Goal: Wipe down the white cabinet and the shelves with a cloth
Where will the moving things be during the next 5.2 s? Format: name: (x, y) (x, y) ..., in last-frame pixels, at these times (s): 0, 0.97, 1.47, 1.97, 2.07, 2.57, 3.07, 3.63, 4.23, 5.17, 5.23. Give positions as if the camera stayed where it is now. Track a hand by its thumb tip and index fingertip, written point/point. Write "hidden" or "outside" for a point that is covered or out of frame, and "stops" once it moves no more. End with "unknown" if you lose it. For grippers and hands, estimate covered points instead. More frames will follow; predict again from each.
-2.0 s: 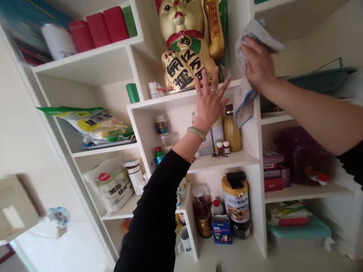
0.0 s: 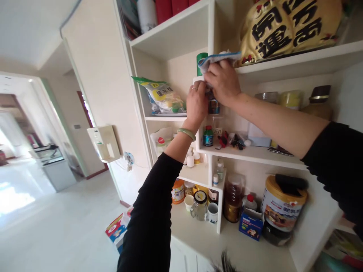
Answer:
grey cloth with blue trim: (216, 62) (255, 68) (241, 76) outside outside outside outside outside (328, 152) (284, 173) (282, 171)
metal nail clippers: (280, 149) (280, 149) (280, 149) (280, 149) (280, 149) (280, 149) (280, 149) (280, 149) (285, 150) (259, 130) (258, 129)
left hand: (207, 88)/(211, 88) (200, 60)/(199, 62) (207, 62)/(202, 68) (212, 62)/(202, 54) (239, 61)/(229, 42) outside outside outside (283, 149)/(286, 152) (258, 133)/(259, 132) (257, 132)/(258, 131)
right hand: (204, 80)/(200, 84) (251, 81)/(237, 79) (243, 80)/(229, 74) outside outside outside/(353, 151) outside outside/(355, 134) unknown

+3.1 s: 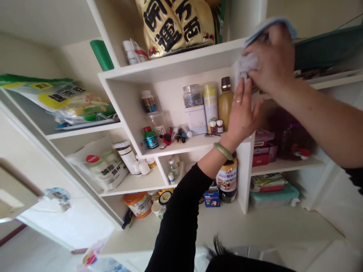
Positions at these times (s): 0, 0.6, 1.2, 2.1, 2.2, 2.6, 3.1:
grey cloth with blue trim: (252, 54) (250, 113) (236, 130) (217, 154) (216, 153) (208, 152) (206, 156)
metal nail clippers: (213, 135) (213, 135) (215, 135) (195, 123) (193, 122) (189, 121) (187, 120)
left hand: (263, 100)/(252, 77) (274, 154)/(277, 131) (213, 135)/(216, 136) (194, 125)/(194, 125) (193, 125)/(193, 124) (187, 123)/(191, 122) (185, 122)/(188, 123)
right hand: (246, 74)/(239, 61) (253, 124)/(246, 114) unknown

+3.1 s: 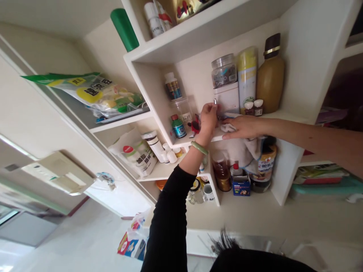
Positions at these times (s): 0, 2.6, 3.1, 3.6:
grey cloth with blue trim: (241, 144) (266, 132) (264, 129) (262, 125)
small dark bottle with white cap: (249, 108) hidden (265, 120) (252, 119)
right hand: (222, 138)/(220, 125) (256, 112)/(250, 106) unknown

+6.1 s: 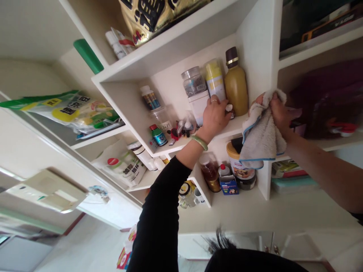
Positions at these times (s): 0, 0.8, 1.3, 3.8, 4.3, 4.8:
grey cloth with blue trim: hidden (250, 125) (231, 130) (294, 122) (277, 126) (263, 130)
small dark bottle with white cap: (229, 111) (223, 108) (215, 124) (231, 108) stops
left hand: (226, 113)/(227, 104) (224, 112)/(226, 98) (226, 121)/(218, 122) (233, 112)/(235, 102) (232, 113)/(232, 107) (230, 111)/(229, 103)

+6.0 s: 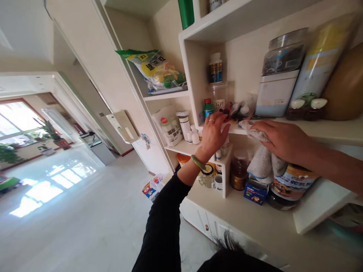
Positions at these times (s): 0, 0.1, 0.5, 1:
grey cloth with blue trim: (262, 151) (260, 149) (277, 155) (276, 154)
left hand: (227, 123)/(229, 116) (226, 123)/(226, 112) (225, 122)/(234, 111) (237, 122)/(248, 123)
right hand: (259, 137)/(248, 131) (257, 135)/(247, 130) (267, 134)/(259, 127) (268, 129)/(263, 126)

